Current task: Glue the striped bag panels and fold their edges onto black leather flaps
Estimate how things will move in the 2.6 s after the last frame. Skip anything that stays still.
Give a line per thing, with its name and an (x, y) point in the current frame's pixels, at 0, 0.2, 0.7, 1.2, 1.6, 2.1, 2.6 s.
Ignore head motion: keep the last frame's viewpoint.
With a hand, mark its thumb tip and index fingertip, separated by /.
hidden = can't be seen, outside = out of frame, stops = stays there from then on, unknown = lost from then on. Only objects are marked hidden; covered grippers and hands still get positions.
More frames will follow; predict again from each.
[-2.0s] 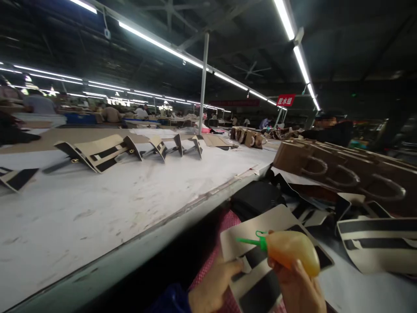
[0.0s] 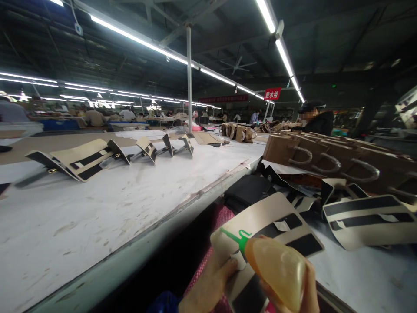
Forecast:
glue squeeze bottle with green nozzle: (274, 267) (279, 260) (290, 247) (315, 237) (316, 245) (328, 244) (325, 252)
cream and black striped bag panel: (264, 239) (261, 237) (258, 255) (261, 260) (261, 261) (264, 263) (262, 265)
left hand: (240, 255)/(240, 238) (239, 256)/(240, 247) (235, 260)/(236, 255) (232, 259)/(232, 251) stops

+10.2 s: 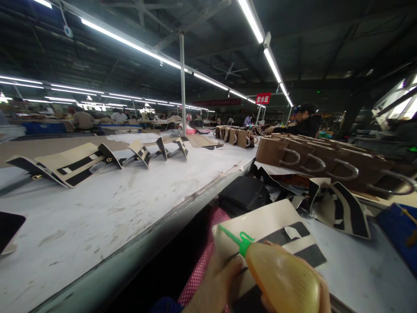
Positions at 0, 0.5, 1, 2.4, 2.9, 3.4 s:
glue squeeze bottle with green nozzle: hidden hidden hidden (327, 242) (329, 248) (375, 262)
cream and black striped bag panel: (267, 242) (258, 247) (252, 257) (258, 262) (261, 262) (263, 263)
left hand: (249, 288)/(244, 257) (235, 278)/(230, 249) (236, 283)/(230, 256) (228, 256)/(223, 255) unknown

